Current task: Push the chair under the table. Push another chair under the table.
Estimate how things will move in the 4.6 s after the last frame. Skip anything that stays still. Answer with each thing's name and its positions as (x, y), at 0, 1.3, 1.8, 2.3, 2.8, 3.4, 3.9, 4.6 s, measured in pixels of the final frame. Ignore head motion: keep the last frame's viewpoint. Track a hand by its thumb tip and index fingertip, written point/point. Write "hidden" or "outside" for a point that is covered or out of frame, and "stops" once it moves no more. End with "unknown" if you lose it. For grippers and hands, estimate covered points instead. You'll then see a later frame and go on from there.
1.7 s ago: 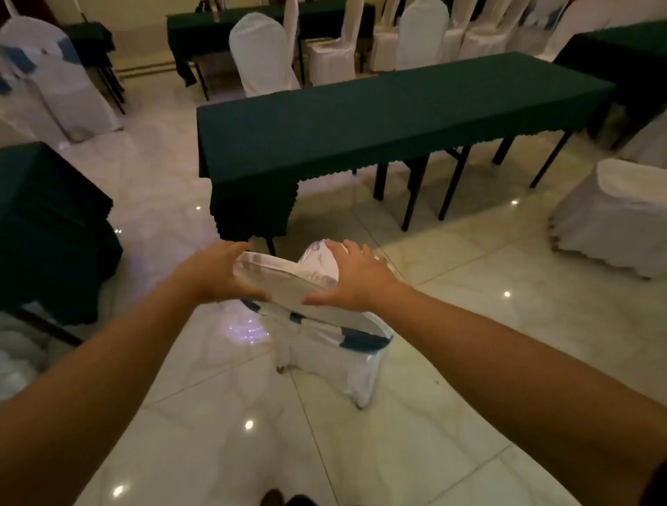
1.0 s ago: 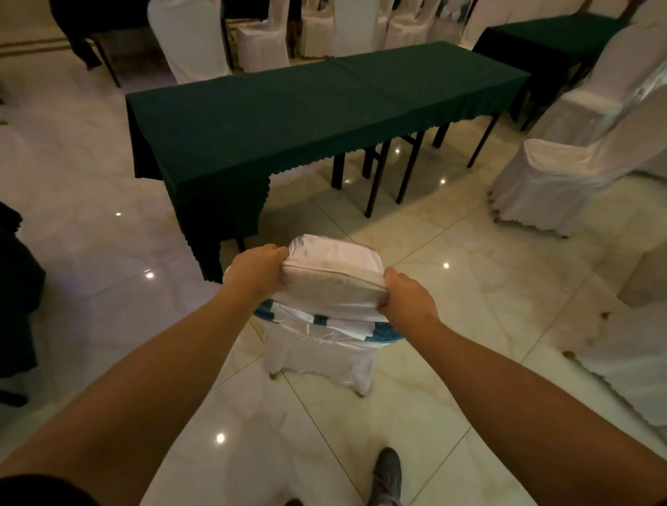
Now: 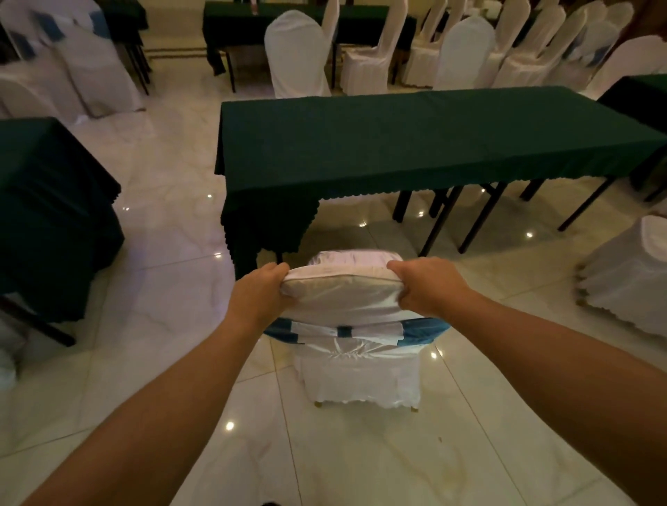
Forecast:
white covered chair with blue sash: (352, 332) (381, 181) (398, 168) (399, 170) (400, 171) (337, 254) stops
left hand: (299, 298)/(287, 280) (343, 174)/(334, 163) (360, 168)/(355, 155) (376, 161)/(373, 149) (381, 165)/(373, 150) (486, 143)/(472, 112) outside outside
right hand: (401, 297)/(394, 281) (405, 154)/(399, 145) (417, 148)/(414, 140) (428, 158)/(427, 148) (427, 160)/(427, 147) (502, 159)/(523, 120) outside outside

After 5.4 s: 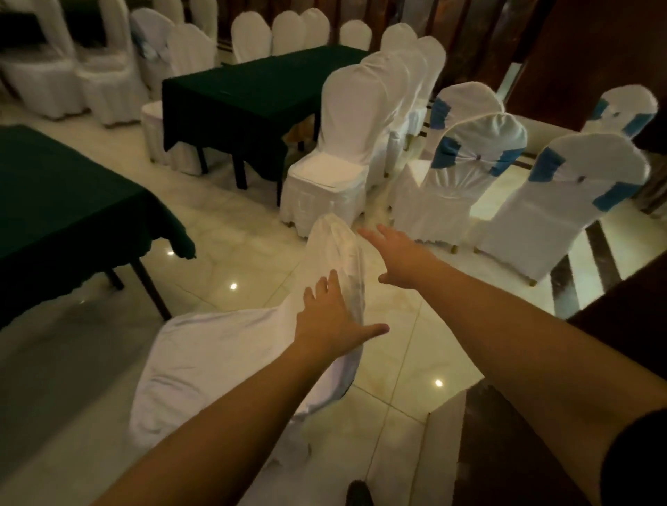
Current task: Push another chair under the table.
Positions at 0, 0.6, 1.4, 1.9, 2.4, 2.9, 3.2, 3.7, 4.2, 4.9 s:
white covered chair with blue sash: (266, 349) (250, 350) (166, 378) (126, 391) (64, 397) (21, 369) (8, 360) (8, 356) (20, 369) (36, 361)
left hand: (390, 326)/(331, 268) (331, 306)/(319, 262) (84, 392)/(60, 357) outside outside outside outside outside outside outside
right hand: (382, 281)/(361, 227) (333, 260)/(311, 220) (173, 305)/(170, 284) (63, 328)/(53, 306) outside outside outside outside outside outside

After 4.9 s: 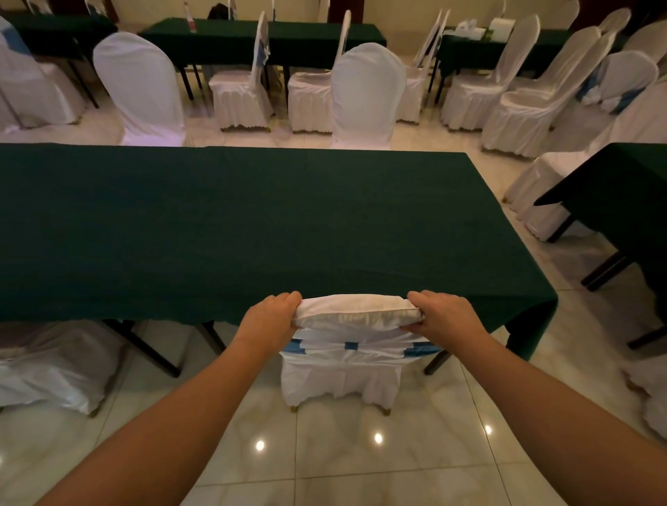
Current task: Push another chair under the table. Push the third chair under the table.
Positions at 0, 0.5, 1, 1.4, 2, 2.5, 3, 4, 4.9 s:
white covered chair with blue sash: (348, 348) (349, 353) (369, 273) stops
left hand: (302, 322)/(300, 309) (310, 337)/(311, 286) (424, 348)/(416, 267) (631, 343)/(612, 270) outside (657, 173)/(635, 149) (596, 117)/(571, 104) (474, 59)/(459, 52) (384, 36)/(373, 35)
right hand: (400, 327)/(411, 312) (403, 336)/(408, 303) (469, 353)/(512, 285) outside outside outside (619, 114)/(605, 102) (487, 54)/(478, 46) (385, 30)/(372, 23)

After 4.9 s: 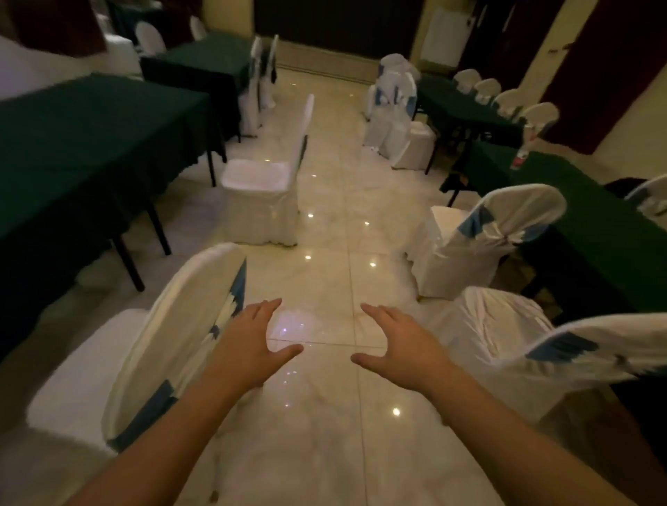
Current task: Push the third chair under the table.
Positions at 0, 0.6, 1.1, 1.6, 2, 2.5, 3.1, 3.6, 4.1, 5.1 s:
white covered chair with blue sash: (156, 365) (156, 365) (193, 371) (187, 372) (173, 362) (138, 350) (88, 310) (36, 295) (7, 284) (16, 270)
left hand: (303, 345)/(277, 296) (222, 284)/(141, 279) (189, 341)/(106, 351) (159, 355)/(130, 367) (131, 345)/(96, 353) (73, 330)/(40, 335) (14, 281)/outside outside outside outside
right hand: (353, 354)/(365, 300) (286, 262)/(259, 228) (223, 283)/(186, 252) (206, 289)/(197, 270) (181, 276)/(160, 262) (131, 263)/(113, 251) (60, 216)/(37, 207) outside outside (15, 190)/(1, 181)

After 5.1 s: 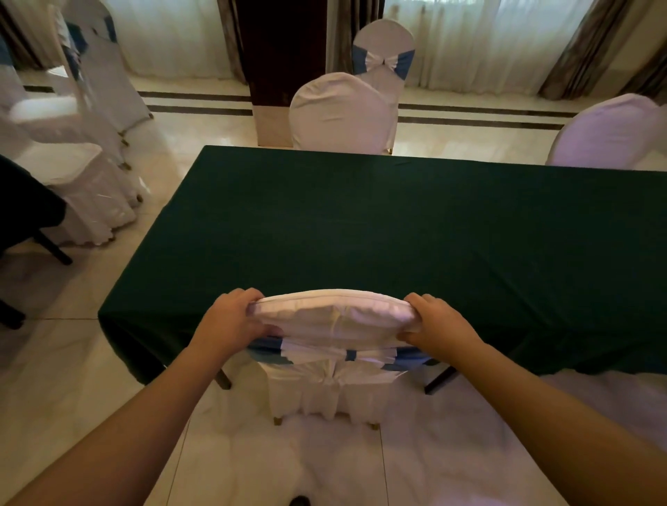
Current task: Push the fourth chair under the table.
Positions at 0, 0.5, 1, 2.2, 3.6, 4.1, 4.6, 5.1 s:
white covered chair with blue sash: (336, 355) (478, 434) stops
left hand: (282, 331)/(266, 306) (284, 355)/(244, 311) (568, 483)/(525, 416) unknown
right hand: (398, 334)/(402, 312) (477, 400)/(494, 352) outside unknown

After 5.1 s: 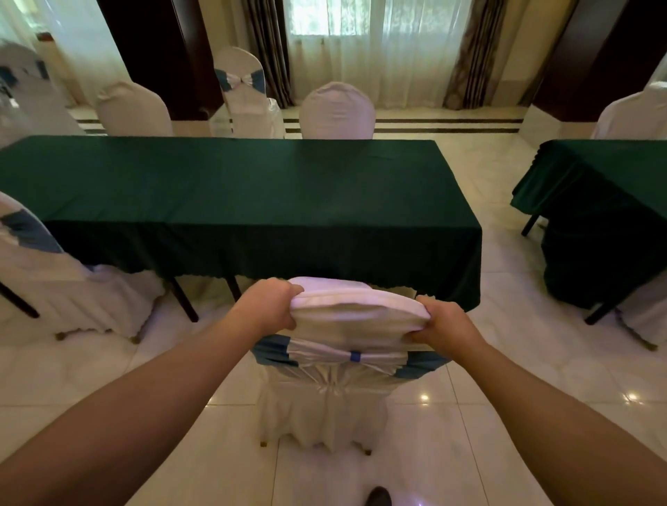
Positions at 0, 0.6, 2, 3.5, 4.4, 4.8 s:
white covered chair with blue sash: (339, 360) (354, 275) (319, 238) (304, 247) (299, 249) (318, 245)
left hand: (293, 327)/(296, 310) (316, 250)/(318, 239) (282, 225)/(277, 218) (264, 229)/(261, 223) (259, 224)/(257, 216) (282, 223)/(278, 216)
right hand: (399, 335)/(408, 313) (402, 264)/(409, 249) (355, 228)/(362, 218) (347, 222)/(350, 215) (343, 225)/(343, 218) (366, 217)/(367, 210)

